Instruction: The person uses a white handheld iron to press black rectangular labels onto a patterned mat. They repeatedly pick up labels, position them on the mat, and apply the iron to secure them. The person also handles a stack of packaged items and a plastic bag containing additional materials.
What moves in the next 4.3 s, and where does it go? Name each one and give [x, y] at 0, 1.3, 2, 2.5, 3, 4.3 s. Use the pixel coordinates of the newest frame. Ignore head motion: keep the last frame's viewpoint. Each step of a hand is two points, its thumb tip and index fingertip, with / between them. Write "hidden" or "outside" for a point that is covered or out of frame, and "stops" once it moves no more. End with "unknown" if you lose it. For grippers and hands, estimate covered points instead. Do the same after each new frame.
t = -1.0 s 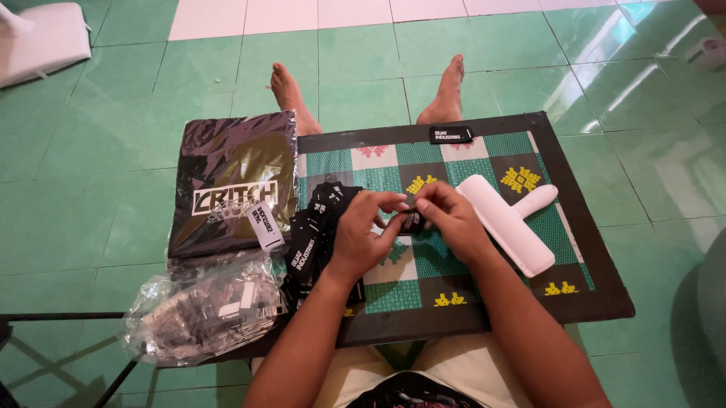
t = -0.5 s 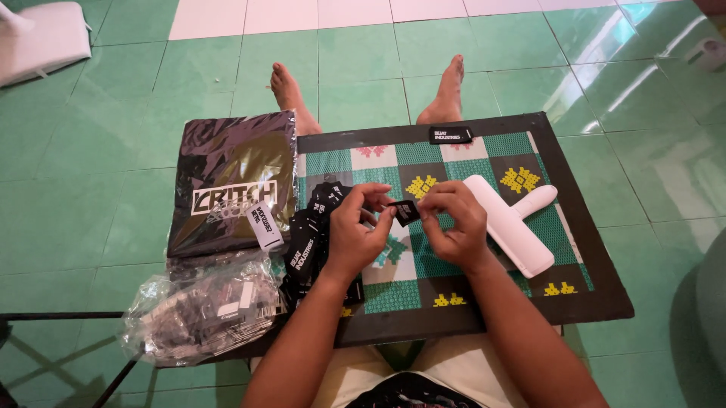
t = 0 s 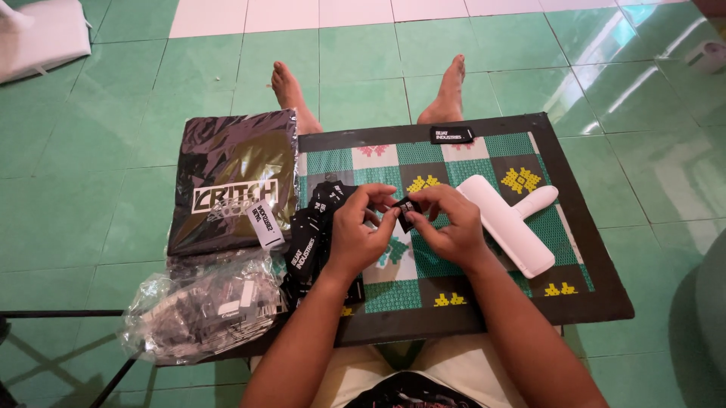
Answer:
black label with white lettering: [406, 212] [403, 211] [403, 211] [402, 203] [406, 196] [464, 133]
left hand: [397, 209]/[394, 191] [394, 208]/[392, 192] [386, 203]/[383, 191] [375, 199]/[377, 196] [379, 202]/[386, 192] [414, 226]/[416, 207]
right hand: [409, 212]/[412, 197] [404, 219]/[409, 188] [418, 204]/[415, 196] [423, 200]/[431, 187] [426, 198]/[427, 189] [484, 134]/[480, 121]

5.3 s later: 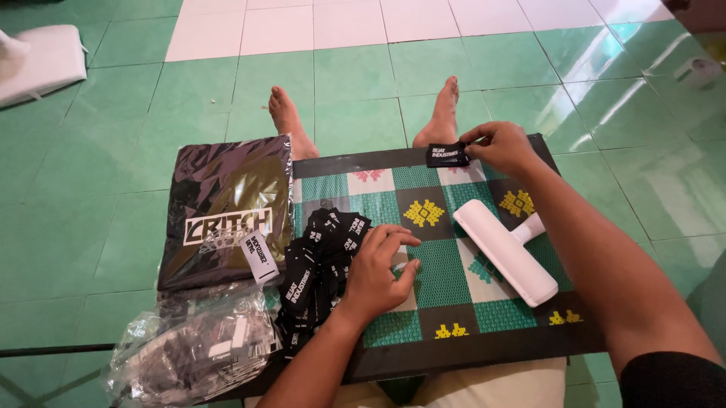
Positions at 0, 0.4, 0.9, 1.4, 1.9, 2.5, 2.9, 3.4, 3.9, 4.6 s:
black label with white lettering: [354, 232] [354, 232] [354, 232] [354, 232] [354, 232] [354, 232] [351, 234] [415, 253] [417, 263] [427, 267]
left hand: [414, 263]/[417, 246] [416, 265]/[418, 249] [419, 269]/[420, 252] [419, 271]/[423, 253] [422, 274]/[423, 256] [347, 277]/[351, 253] [361, 295]/[357, 279] [368, 296]/[366, 286] [379, 305]/[380, 294] [420, 322]/[415, 275]
right hand: [468, 150]/[462, 139] [461, 158]/[461, 143] [438, 166]/[436, 148] [448, 167]/[422, 152] [447, 169]/[426, 153] [379, 227]/[374, 207] [363, 226]/[364, 217] [409, 236]/[403, 233] [409, 304]/[423, 267] [452, 308]/[455, 273]

